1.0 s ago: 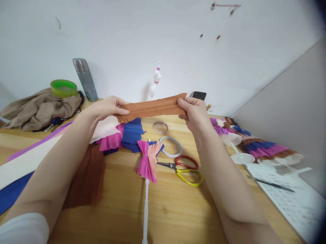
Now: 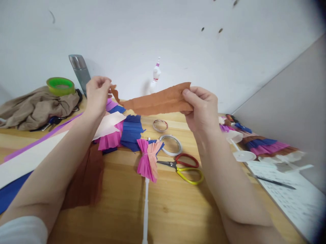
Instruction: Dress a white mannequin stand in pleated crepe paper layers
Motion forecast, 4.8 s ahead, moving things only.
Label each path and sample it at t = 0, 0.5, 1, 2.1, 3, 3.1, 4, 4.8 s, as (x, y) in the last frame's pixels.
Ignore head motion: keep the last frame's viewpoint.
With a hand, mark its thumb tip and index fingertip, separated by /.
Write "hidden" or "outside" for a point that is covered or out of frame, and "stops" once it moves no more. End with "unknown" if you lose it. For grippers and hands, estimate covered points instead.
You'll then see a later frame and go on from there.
light brown crepe paper strip: (154, 102) (153, 116) (147, 114) (148, 115) (148, 93) (145, 92) (141, 95) (144, 95)
left hand: (115, 84)/(113, 84) (158, 119)/(161, 115) (151, 112)/(154, 112) (140, 115)/(142, 118) (112, 86)/(105, 87) (109, 82)/(102, 84) (106, 88)/(102, 82) (108, 91)/(107, 85)
right hand: (179, 90)/(184, 97) (163, 99)/(167, 106) (164, 98)/(169, 106) (165, 100)/(169, 103) (188, 87)/(192, 95) (182, 91)/(187, 97) (179, 91)/(184, 98) (183, 91)/(186, 95)

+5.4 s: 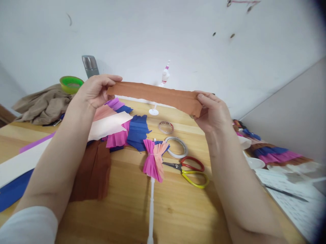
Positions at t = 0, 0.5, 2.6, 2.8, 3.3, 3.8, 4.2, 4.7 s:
light brown crepe paper strip: (154, 94) (155, 90) (145, 108) (150, 103) (137, 139) stops
short white crepe paper strip: (110, 124) (110, 124) (110, 122) (111, 112) (142, 100) (150, 104) (155, 104) (158, 102)
left hand: (116, 87)/(119, 79) (115, 85)/(117, 80) (112, 115)/(113, 114) (113, 100)/(115, 100) (132, 81)/(129, 80) (142, 93)/(136, 90) (142, 96)/(138, 94) (140, 95)/(134, 97)
right hand: (195, 94)/(196, 94) (194, 97)/(195, 95) (150, 125)/(150, 99) (143, 137)/(136, 121) (147, 124)/(143, 112) (158, 114)/(160, 119) (171, 105)/(172, 108) (180, 98)/(183, 109)

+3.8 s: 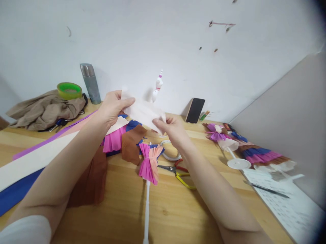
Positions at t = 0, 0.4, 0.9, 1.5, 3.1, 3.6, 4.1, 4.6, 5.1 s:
short white crepe paper strip: (144, 112) (149, 112) (152, 110) (152, 106) (154, 111) (151, 110) (149, 111) (151, 113) (151, 115)
left hand: (137, 101)/(132, 98) (137, 103)/(134, 101) (136, 102)/(130, 105) (133, 101)/(131, 103) unknown
right hand: (153, 120)/(155, 125) (164, 111)/(165, 114) (172, 105)/(176, 115) (170, 107)/(172, 112) (180, 103)/(178, 113) (171, 109)/(171, 110) (170, 109)/(170, 115) stops

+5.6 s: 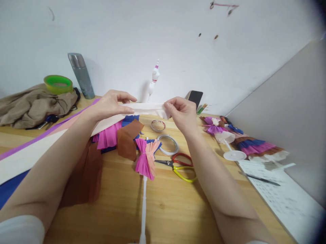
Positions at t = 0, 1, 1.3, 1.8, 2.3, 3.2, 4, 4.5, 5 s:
left hand: (134, 112)/(135, 103) (127, 99)/(123, 103) (125, 91)/(122, 102) (127, 102)/(123, 103) (126, 108)/(124, 107) (125, 104)/(122, 106) (126, 102)/(113, 102) (127, 109)/(128, 105) (128, 108)/(123, 105)

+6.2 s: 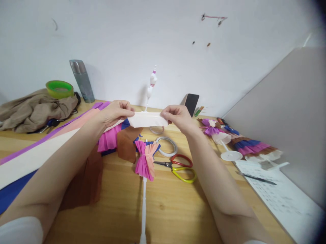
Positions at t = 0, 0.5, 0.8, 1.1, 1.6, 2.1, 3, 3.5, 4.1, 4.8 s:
short white crepe paper strip: (147, 119) (148, 123) (147, 124) (145, 124) (143, 124) (144, 124) (146, 126) (144, 124) (145, 139) (142, 140)
left hand: (135, 116)/(127, 114) (138, 117)/(137, 114) (145, 121)/(141, 119) (142, 122)/(138, 119) (135, 123)/(133, 119) (135, 123)/(134, 120) (136, 128)/(132, 124) (139, 126)/(133, 124) (141, 144)/(133, 140) (136, 142)/(131, 140)
right hand: (161, 114)/(163, 118) (156, 116)/(159, 120) (155, 117)/(157, 121) (155, 117)/(157, 120) (156, 117)/(158, 120) (155, 116)/(159, 120) (159, 115)/(162, 119) (160, 114)/(161, 117) (152, 119)/(153, 125) (148, 121)/(152, 125)

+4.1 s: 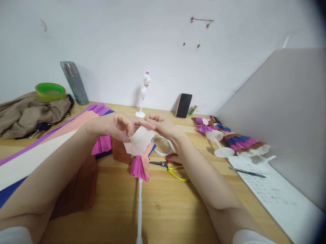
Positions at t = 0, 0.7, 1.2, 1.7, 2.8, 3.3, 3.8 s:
short white crepe paper strip: (139, 140) (136, 141) (131, 128) (134, 137) (135, 120) (139, 120) (138, 130)
left hand: (134, 145)/(126, 142) (129, 143)/(124, 141) (139, 123)/(136, 122) (135, 132)/(130, 133) (128, 116)/(123, 116) (131, 115)/(130, 115) (140, 125)/(137, 126)
right hand: (145, 120)/(147, 126) (142, 122)/(146, 126) (141, 121)/(140, 120) (150, 107)/(148, 110) (156, 110)/(158, 111) (154, 111)/(157, 113) (148, 115)/(148, 114)

